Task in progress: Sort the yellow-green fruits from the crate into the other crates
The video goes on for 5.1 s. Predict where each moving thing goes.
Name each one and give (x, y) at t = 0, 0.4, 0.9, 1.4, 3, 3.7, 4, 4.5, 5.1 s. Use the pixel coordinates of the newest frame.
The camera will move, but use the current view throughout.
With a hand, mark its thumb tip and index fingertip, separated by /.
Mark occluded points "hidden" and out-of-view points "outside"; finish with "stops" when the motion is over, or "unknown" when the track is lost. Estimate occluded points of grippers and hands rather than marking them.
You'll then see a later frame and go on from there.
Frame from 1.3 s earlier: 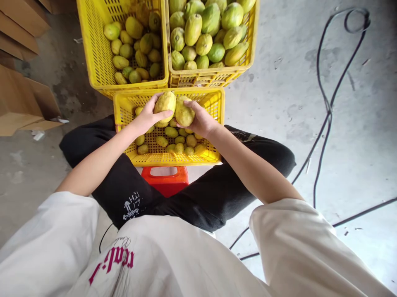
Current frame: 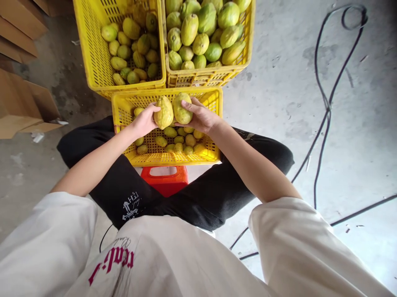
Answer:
yellow oval fruit: (163, 112) (162, 109) (160, 113) (158, 144) hidden hidden hidden hidden hidden
yellow-green oval fruit: (182, 108) (181, 106) (178, 110) (181, 145) (214, 18) hidden hidden hidden hidden
left hand: (161, 106)/(164, 102) (171, 105)/(165, 101) (168, 99)/(164, 100) (165, 144)/(165, 140) (151, 124)/(156, 117) (155, 132)/(159, 128) (154, 132)/(157, 131) (158, 129)/(160, 129) (166, 128)/(169, 124)
right hand: (174, 99)/(175, 100) (175, 93)/(175, 97) (170, 98)/(175, 102) (168, 151)/(170, 141) (202, 29)/outside (184, 152)/(179, 149) (185, 151)/(181, 146) (187, 153)/(186, 149) (186, 148)/(186, 145)

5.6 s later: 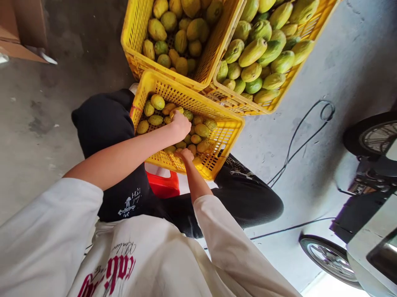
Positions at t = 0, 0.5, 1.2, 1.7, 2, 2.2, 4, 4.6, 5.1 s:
yellow oval fruit: hidden hidden (207, 99) (214, 104) (208, 102) (206, 104) (207, 101) (202, 100) (201, 101)
green oval fruit: hidden (191, 149) (224, 112) (241, 115) (233, 113) (235, 113) (227, 109) (222, 109) (221, 108)
left hand: (181, 129)/(185, 128) (186, 125)/(184, 116) (223, 110)/(227, 83) (236, 95)/(227, 84) (229, 93)/(221, 82) (226, 95)/(219, 81) (223, 87)/(217, 85) (222, 95)/(214, 83) (221, 87)/(216, 79)
right hand: (173, 151)/(180, 152) (179, 132)/(182, 135) (237, 96)/(224, 100) (246, 99)/(238, 98) (235, 103)/(236, 96) (230, 106)/(234, 96) (228, 98)/(226, 97) (214, 98)/(222, 90) (220, 100)/(225, 92)

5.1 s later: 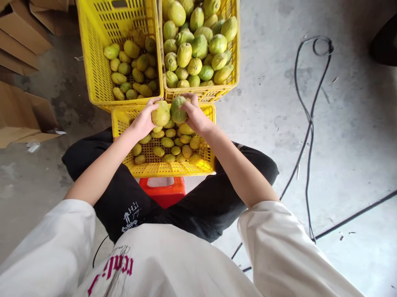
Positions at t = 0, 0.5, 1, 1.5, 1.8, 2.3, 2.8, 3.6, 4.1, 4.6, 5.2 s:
yellow oval fruit: (160, 113) (162, 111) (158, 111) (164, 111) (158, 109) (157, 109) (156, 117) (162, 126) (155, 133) (162, 134) (159, 130)
green oval fruit: (179, 110) (182, 108) (177, 109) (185, 103) (180, 103) (179, 104) (177, 111) (183, 121) (174, 132) (180, 137) (176, 137)
left hand: (164, 98)/(163, 93) (169, 104)/(164, 98) (163, 99)/(160, 96) (163, 97)/(168, 95) (157, 97)/(163, 97) (154, 97)/(157, 96) (160, 107)/(158, 106) (160, 118)/(158, 119) (151, 125)/(156, 125) (165, 126)/(166, 128) (161, 123)/(162, 124)
right hand: (171, 106)/(177, 97) (167, 101)/(177, 97) (171, 98)/(177, 98) (175, 93)/(176, 93) (178, 91)/(177, 92) (172, 96)/(176, 93) (173, 100)/(173, 101) (173, 118)/(178, 112) (168, 127)/(172, 123) (170, 135)/(177, 130) (173, 135)/(177, 129)

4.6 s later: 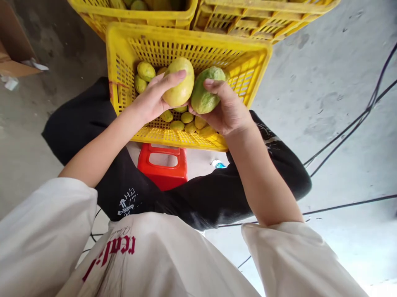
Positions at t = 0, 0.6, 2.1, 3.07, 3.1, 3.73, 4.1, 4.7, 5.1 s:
yellow oval fruit: (178, 82) (175, 75) (176, 84) (167, 102) (168, 102) (171, 89) (171, 79) (164, 116) (159, 124)
green oval fruit: (207, 90) (200, 89) (204, 88) (190, 105) (190, 104) (196, 93) (200, 83) (190, 110) (184, 123)
left hand: (186, 68)/(187, 72) (180, 60)/(181, 64) (179, 69)/(175, 70) (171, 76)/(179, 86) (171, 76)/(181, 86) (184, 70)/(177, 74) (163, 66)/(173, 64) (165, 99)/(164, 104) (150, 118)/(154, 108)
right hand: (193, 83)/(203, 77) (196, 85)/(203, 76) (200, 65)/(201, 68) (180, 84)/(188, 90) (182, 83)/(188, 90) (183, 73)/(191, 78) (201, 56)/(193, 69) (176, 95)/(184, 96) (187, 124)/(185, 109)

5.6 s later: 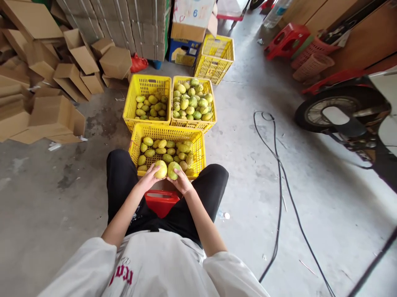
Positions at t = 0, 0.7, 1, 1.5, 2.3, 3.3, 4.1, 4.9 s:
left hand: (161, 166)/(159, 164) (154, 162)/(152, 157) (156, 165)/(156, 159) (161, 167)/(158, 163) (158, 165)/(155, 162) (158, 166)/(156, 162) (156, 164)/(153, 163) (157, 165)/(154, 165)

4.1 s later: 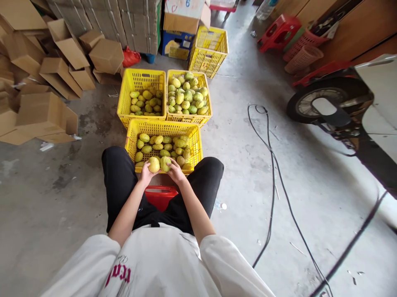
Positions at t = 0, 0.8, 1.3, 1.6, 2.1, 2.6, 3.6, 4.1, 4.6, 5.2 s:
green oval fruit: (166, 163) (166, 165) (167, 164) (167, 165) (166, 163) (166, 165) (168, 165) (165, 169) (185, 83) hidden
left hand: (152, 161)/(150, 160) (154, 161)/(151, 161) (158, 163)/(152, 160) (159, 162)/(153, 161) (156, 162)/(151, 160) (158, 161)/(152, 161) (157, 163)/(153, 161) (162, 166)/(152, 165) stops
right hand: (166, 163)/(167, 157) (167, 161)/(169, 158) (162, 163)/(168, 158) (164, 160)/(166, 159) (165, 161)/(167, 159) (160, 165)/(165, 159) (163, 167)/(169, 160) (160, 173)/(163, 166) (180, 104)/(187, 90) (167, 171)/(166, 171)

